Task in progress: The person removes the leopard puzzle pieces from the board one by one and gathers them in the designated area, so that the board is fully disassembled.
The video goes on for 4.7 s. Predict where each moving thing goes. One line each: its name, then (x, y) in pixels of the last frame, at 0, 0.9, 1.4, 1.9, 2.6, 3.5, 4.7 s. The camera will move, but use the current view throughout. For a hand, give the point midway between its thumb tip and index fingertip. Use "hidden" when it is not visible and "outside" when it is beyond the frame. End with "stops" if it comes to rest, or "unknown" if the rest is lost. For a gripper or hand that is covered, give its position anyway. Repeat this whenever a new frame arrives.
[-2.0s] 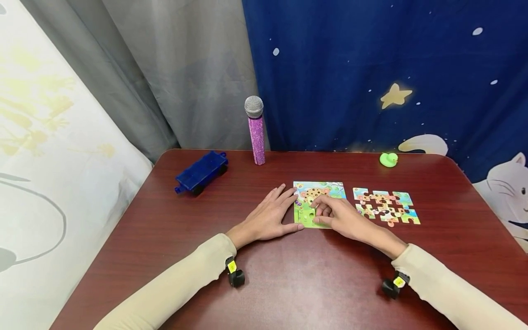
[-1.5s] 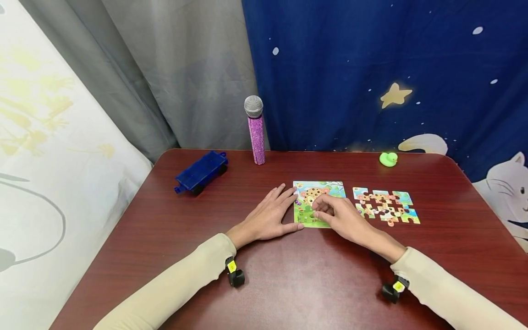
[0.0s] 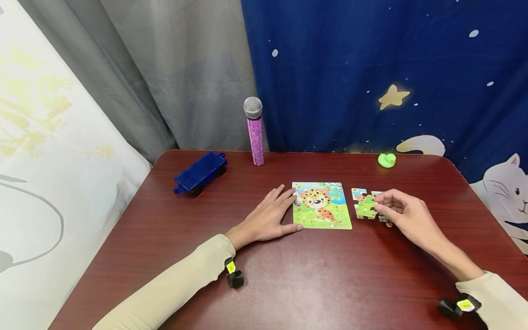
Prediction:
green grass corner puzzle piece: (365, 208) (372, 224) (370, 228) (370, 229) stops
right hand: (371, 205) (376, 220) (374, 222) (373, 224) (370, 226) (345, 220) (328, 216)

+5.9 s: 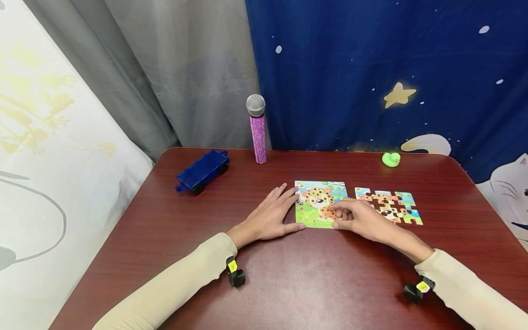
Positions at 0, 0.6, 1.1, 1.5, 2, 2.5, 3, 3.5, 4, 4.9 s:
leopard body puzzle piece: (327, 217) (326, 217) (327, 217) (325, 215) (335, 213) (357, 211) (377, 215) (389, 219) (396, 226) (397, 233)
right hand: (326, 218) (326, 218) (326, 217) (328, 215) (339, 211) (360, 209) (382, 212) (395, 217) (403, 222) (401, 227)

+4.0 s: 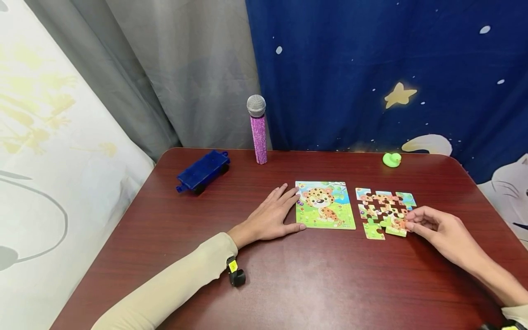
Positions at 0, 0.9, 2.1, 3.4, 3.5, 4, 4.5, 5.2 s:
right hand: (404, 223) (401, 227) (401, 228) (350, 219) (348, 218) (339, 216) stops

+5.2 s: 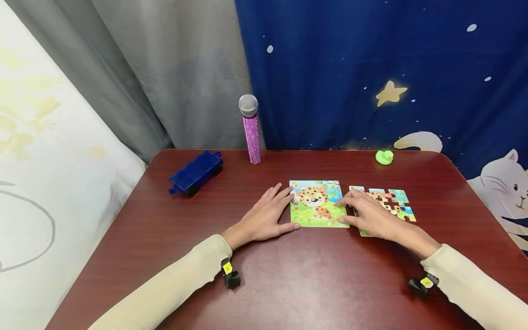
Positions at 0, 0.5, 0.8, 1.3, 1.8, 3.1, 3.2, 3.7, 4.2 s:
light green corner puzzle piece: (339, 216) (339, 216) (339, 216) (338, 216) (337, 214) (392, 210) (395, 212) (410, 222) (418, 232)
right hand: (332, 214) (333, 216) (333, 217) (332, 215) (337, 211) (395, 207) (399, 209) (414, 218) (420, 227)

